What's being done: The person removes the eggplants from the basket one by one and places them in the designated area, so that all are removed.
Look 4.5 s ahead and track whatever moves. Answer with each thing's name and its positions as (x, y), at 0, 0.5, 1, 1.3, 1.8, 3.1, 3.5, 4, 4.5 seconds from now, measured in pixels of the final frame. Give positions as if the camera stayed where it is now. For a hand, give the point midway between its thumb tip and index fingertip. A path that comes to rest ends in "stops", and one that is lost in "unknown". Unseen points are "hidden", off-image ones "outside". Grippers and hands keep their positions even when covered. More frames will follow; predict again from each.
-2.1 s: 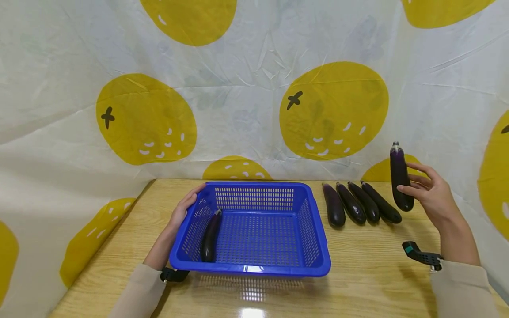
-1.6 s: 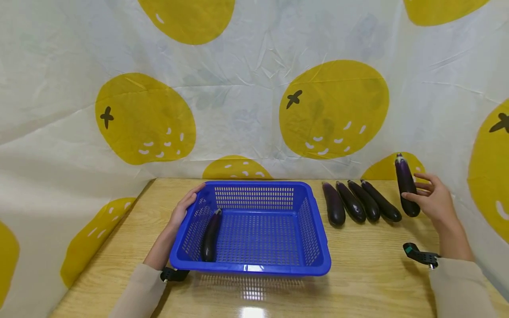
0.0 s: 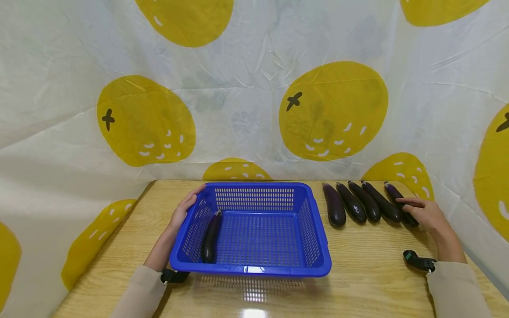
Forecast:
right hand: (409, 202) (406, 201) (408, 199) (409, 196) (408, 184) (372, 168) (352, 173) (324, 179) (280, 179)

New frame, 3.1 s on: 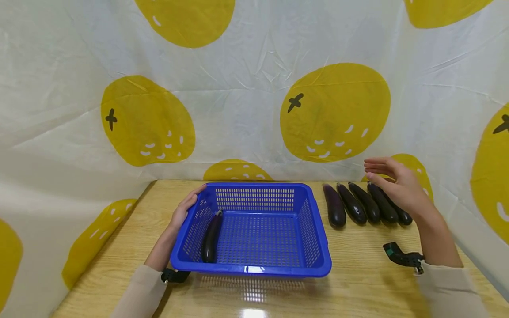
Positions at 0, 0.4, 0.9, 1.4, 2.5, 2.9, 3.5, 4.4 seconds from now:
dark purple eggplant: (211, 238) (211, 238) (211, 238) (211, 238) (211, 238) (211, 238) (210, 237) (216, 220)
right hand: (372, 169) (352, 174) (324, 180) (280, 180) (221, 212) (215, 220) (216, 225) (213, 213)

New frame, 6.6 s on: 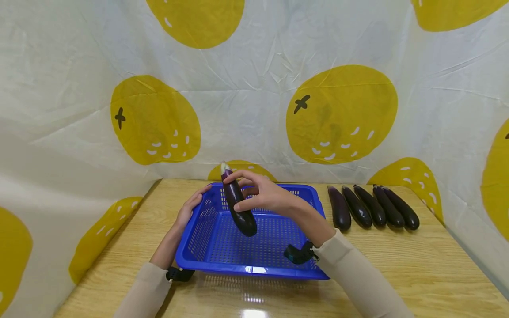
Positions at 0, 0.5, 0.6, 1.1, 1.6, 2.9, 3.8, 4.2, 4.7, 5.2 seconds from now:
dark purple eggplant: (237, 201) (257, 199) (263, 198) (292, 199) (325, 205) (374, 249) (371, 256) stops
right hand: (234, 195) (254, 192) (260, 193) (293, 193) (328, 197) (373, 237) (364, 247) stops

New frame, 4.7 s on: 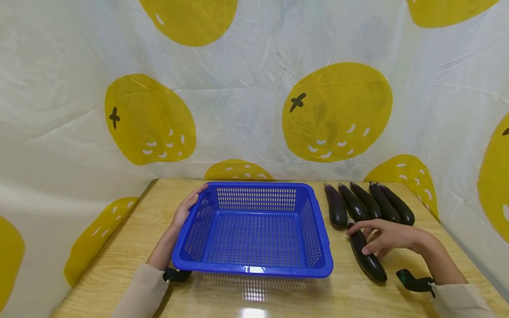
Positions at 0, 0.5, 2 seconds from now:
right hand: (362, 243) (363, 244) (378, 223)

